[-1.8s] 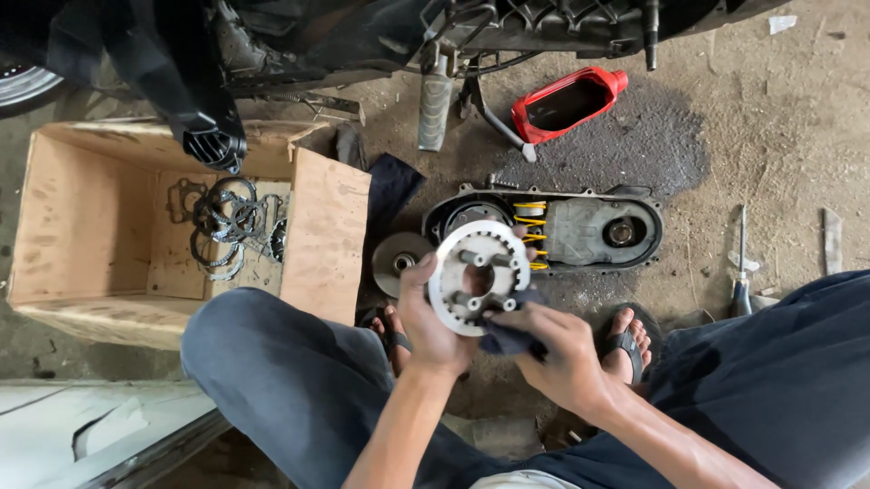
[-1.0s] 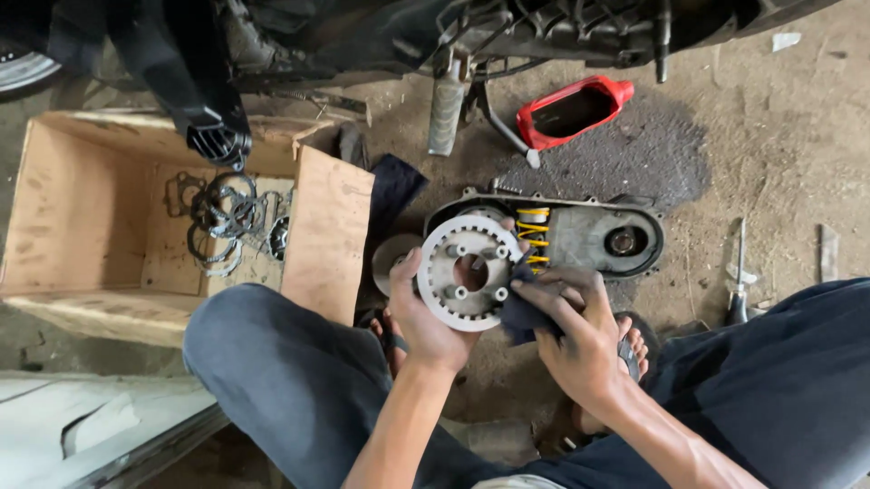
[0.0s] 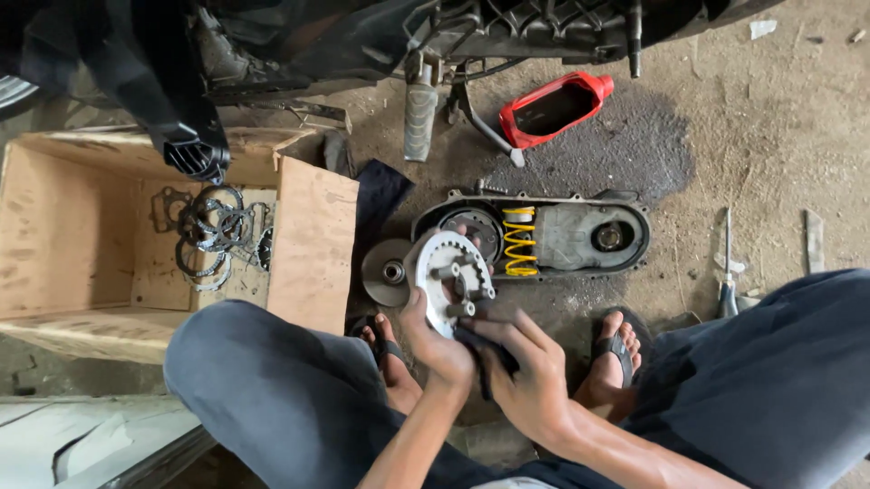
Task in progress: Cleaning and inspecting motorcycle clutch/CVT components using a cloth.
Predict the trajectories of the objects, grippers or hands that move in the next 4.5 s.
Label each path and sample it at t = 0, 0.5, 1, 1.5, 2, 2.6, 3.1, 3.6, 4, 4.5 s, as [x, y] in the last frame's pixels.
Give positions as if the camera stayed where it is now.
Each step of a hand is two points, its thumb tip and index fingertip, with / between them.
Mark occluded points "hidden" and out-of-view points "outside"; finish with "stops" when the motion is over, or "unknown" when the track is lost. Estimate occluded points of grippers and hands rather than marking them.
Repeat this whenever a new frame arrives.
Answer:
silver clutch pressure plate: [453, 284] [444, 283] [452, 283] [468, 292] [446, 283] [436, 287] [425, 287] [434, 286] [424, 285] [422, 283]
dark navy cloth: [485, 353] [541, 305] [508, 301] [500, 361] [549, 268] [500, 251] [483, 283] [482, 268] [484, 263] [480, 283]
left hand: [429, 292]/[444, 234] [392, 291]/[432, 221] [391, 281]/[439, 239] [423, 286]/[462, 228] [384, 266]/[436, 215] [392, 292]/[420, 225] [386, 294]/[411, 228] [384, 292]/[423, 225] [371, 284]/[416, 223] [367, 286]/[414, 224]
right hand: [484, 353]/[470, 326] [556, 286]/[550, 273] [516, 340]/[510, 320] [513, 370]/[493, 340] [600, 267]/[587, 262] [504, 352]/[480, 310] [499, 363]/[475, 325] [501, 335]/[482, 292] [490, 352]/[471, 315] [507, 354]/[481, 321]

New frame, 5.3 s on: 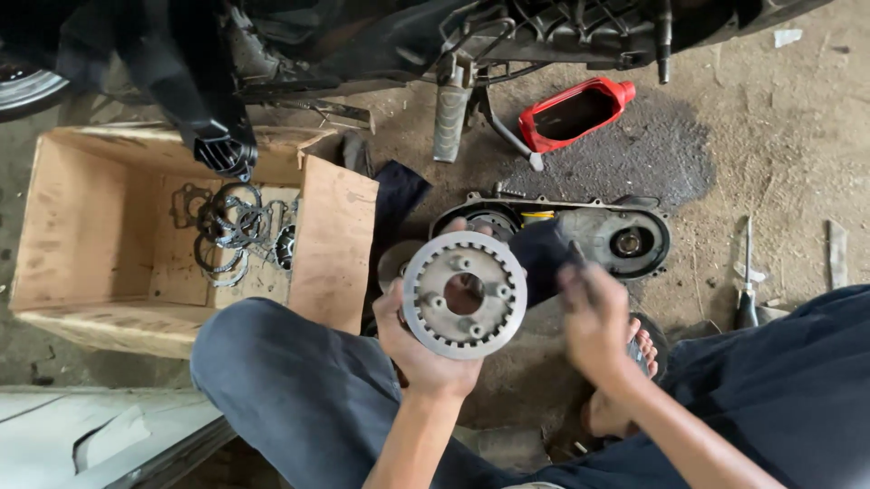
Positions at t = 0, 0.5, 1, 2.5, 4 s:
silver clutch pressure plate: [464, 293] [469, 282] [454, 281] [444, 280] [459, 281]
dark navy cloth: [542, 258] [565, 271] [522, 294] [535, 309] [544, 302]
left hand: [396, 271]/[435, 233] [410, 265]/[469, 210] [407, 272]/[454, 228] [387, 254]/[407, 235] [407, 267]/[456, 223]
right hand: [573, 288]/[557, 250] [614, 246]/[582, 240] [521, 381]/[491, 308] [574, 315]/[570, 289] [582, 296]/[583, 274]

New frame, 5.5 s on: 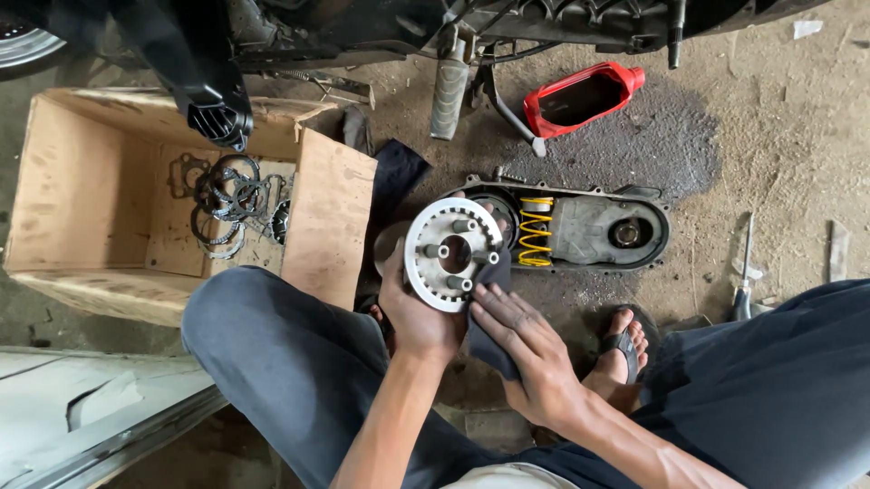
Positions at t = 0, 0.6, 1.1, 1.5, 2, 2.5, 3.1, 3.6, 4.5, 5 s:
silver clutch pressure plate: [454, 254] [458, 255] [467, 267] [470, 264] [469, 259] [471, 273] [476, 268] stops
dark navy cloth: [489, 319] [567, 270] [502, 321] [517, 327] [550, 271] [495, 317] [551, 283] [539, 299] [516, 305] [531, 303]
left hand: [401, 245]/[446, 214] [411, 234]/[465, 198] [418, 237]/[481, 216] [421, 234]/[477, 214] [412, 230]/[461, 217] [428, 238]/[466, 231] [422, 229]/[477, 221] [432, 231]/[484, 225] [422, 221]/[497, 220] [426, 223]/[498, 216]
right hand: [495, 355]/[476, 305] [604, 274]/[574, 273] [522, 337]/[504, 294] [524, 331]/[499, 301] [574, 280]/[562, 278] [517, 329]/[486, 309] [533, 292]/[537, 270] [537, 306]/[527, 297] [529, 305]/[515, 305] [523, 294]/[538, 268]

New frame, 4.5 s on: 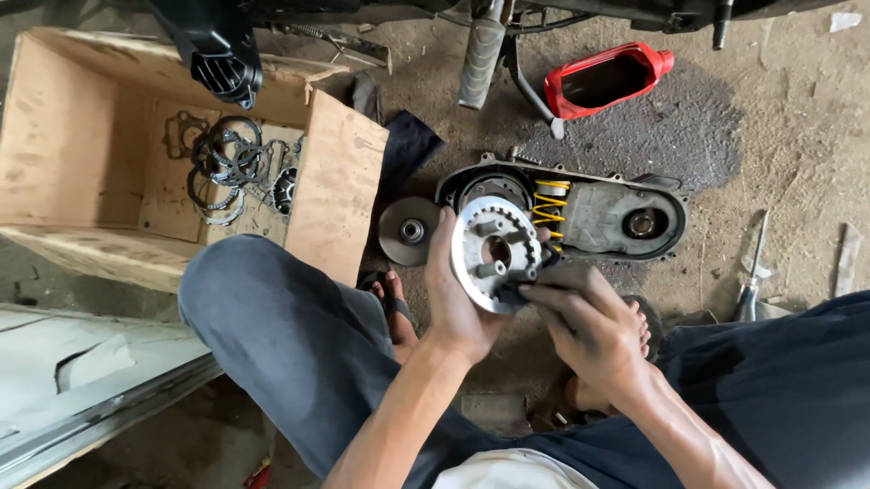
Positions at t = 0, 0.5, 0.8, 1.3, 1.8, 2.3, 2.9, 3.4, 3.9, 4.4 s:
dark navy cloth: [527, 293] [543, 293] [549, 290] [552, 282] [539, 291] [547, 289] [536, 297] stops
left hand: [435, 200]/[513, 204] [440, 203]/[514, 200] [450, 209]/[512, 205] [445, 218]/[515, 206] [436, 221]/[504, 202] [441, 234]/[503, 209] [436, 232]/[492, 208] [451, 247]/[483, 229] [441, 236]/[493, 197] [444, 229]/[496, 204]
right hand: [540, 294]/[527, 293] [535, 282]/[552, 257] [537, 295]/[561, 250] [538, 292]/[564, 247] [536, 293]/[557, 251] [538, 287]/[545, 265] [537, 282]/[542, 267] [538, 283]/[537, 269] [533, 273]/[534, 262] [532, 276]/[533, 268]

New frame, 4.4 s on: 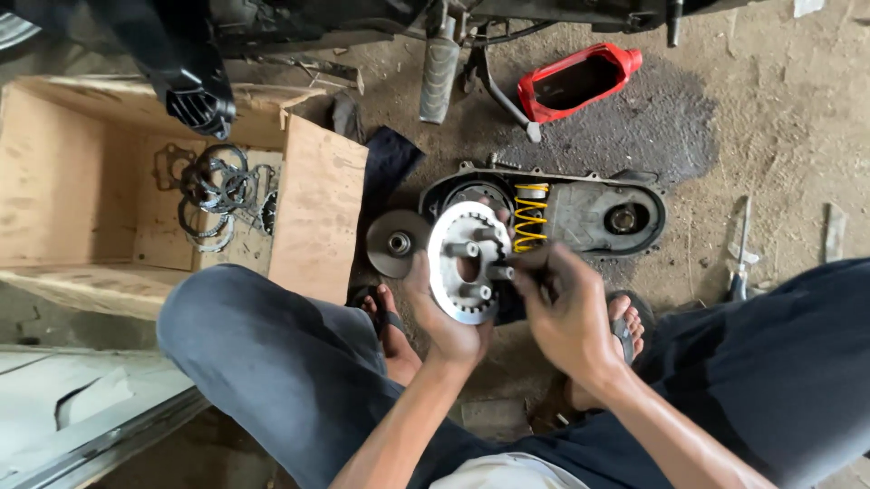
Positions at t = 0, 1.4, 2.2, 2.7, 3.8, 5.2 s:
silver clutch pressure plate: [469, 262] [466, 274] [461, 272] [456, 274] [455, 263] [442, 261]
dark navy cloth: [513, 299] [528, 324] [553, 302] [529, 317] [521, 293] [499, 312]
left hand: [418, 243]/[466, 216] [407, 271]/[458, 229] [402, 260]/[477, 212] [395, 263]/[471, 212] [402, 240]/[462, 196] [387, 242]/[441, 192]
right hand: [512, 282]/[511, 274] [518, 297]/[520, 281] [560, 275]/[565, 239] [533, 308]/[511, 291] [522, 323]/[501, 284] [488, 337]/[483, 283]

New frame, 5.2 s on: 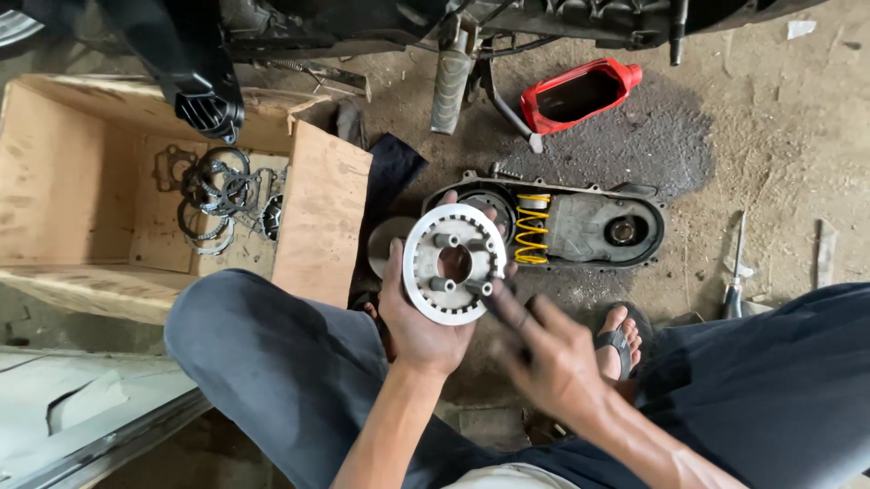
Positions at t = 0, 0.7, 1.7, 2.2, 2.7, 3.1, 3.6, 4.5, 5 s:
silver clutch pressure plate: [454, 264] [455, 257] [472, 258] [473, 268] [492, 286] [490, 277] [489, 254] [476, 223] [486, 225]
dark navy cloth: [507, 315] [510, 316] [521, 281] [522, 294] [534, 271] [536, 267] [533, 245] [539, 238] [550, 253]
left hand: [399, 243]/[455, 195] [399, 248]/[451, 194] [418, 242]/[451, 224] [414, 244]/[449, 239] [444, 238]/[479, 247] [440, 232]/[480, 234] [436, 217]/[476, 215] [420, 199]/[461, 184] [431, 192]/[486, 178]
right hand: [495, 340]/[492, 287] [518, 336]/[496, 282] [520, 296]/[506, 247] [525, 307]/[510, 255] [551, 295]/[525, 243] [549, 293]/[525, 243] [551, 262]/[518, 211] [546, 264]/[526, 207] [547, 268]/[544, 206]

